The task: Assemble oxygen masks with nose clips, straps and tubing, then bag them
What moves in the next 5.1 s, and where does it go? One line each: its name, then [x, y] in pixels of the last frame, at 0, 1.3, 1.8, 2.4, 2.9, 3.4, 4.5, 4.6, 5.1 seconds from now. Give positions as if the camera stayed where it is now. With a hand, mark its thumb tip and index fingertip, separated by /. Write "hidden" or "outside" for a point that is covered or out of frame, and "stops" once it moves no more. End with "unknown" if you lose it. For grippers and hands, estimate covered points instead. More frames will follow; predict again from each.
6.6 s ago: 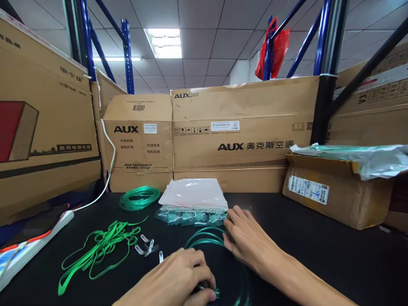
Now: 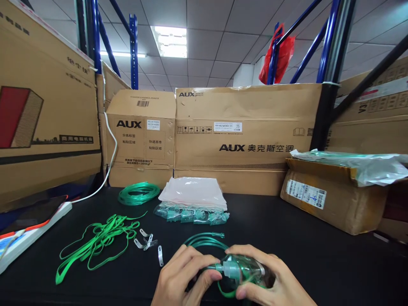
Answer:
left hand: [216, 271]/[220, 264] [217, 272]/[220, 272] [215, 270]/[219, 269] [210, 268]/[219, 268] [208, 268]/[216, 267] [210, 269]/[215, 270] [205, 268]/[211, 274] [207, 269]/[212, 273] [206, 266]/[214, 271]
right hand: [233, 292]/[226, 260] [233, 287]/[226, 260] [230, 288]/[227, 268] [228, 285]/[224, 270] [226, 288]/[224, 267] [227, 289]/[224, 262] [227, 293]/[223, 265] [227, 289]/[223, 266] [227, 285]/[223, 270]

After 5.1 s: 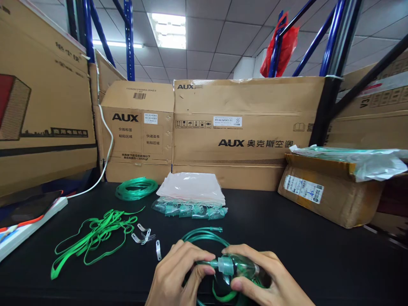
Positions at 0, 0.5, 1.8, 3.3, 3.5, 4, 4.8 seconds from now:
left hand: [205, 260]/[212, 265] [205, 262]/[212, 265] [210, 262]/[210, 272] [205, 263]/[211, 268] [204, 263]/[210, 269] [207, 264]/[211, 268] [209, 260]/[210, 273]
right hand: [225, 278]/[221, 264] [225, 283]/[222, 262] [225, 282]/[221, 250] [224, 279]/[221, 258] [224, 281]/[221, 259] [224, 284]/[220, 262] [227, 284]/[223, 252]

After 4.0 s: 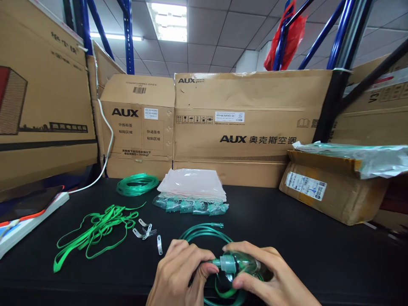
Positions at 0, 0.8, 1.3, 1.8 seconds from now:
left hand: [209, 260]/[213, 263] [211, 256]/[212, 268] stops
right hand: [225, 279]/[222, 258] [229, 279]/[225, 247] [227, 281]/[223, 252] [226, 278]/[222, 256]

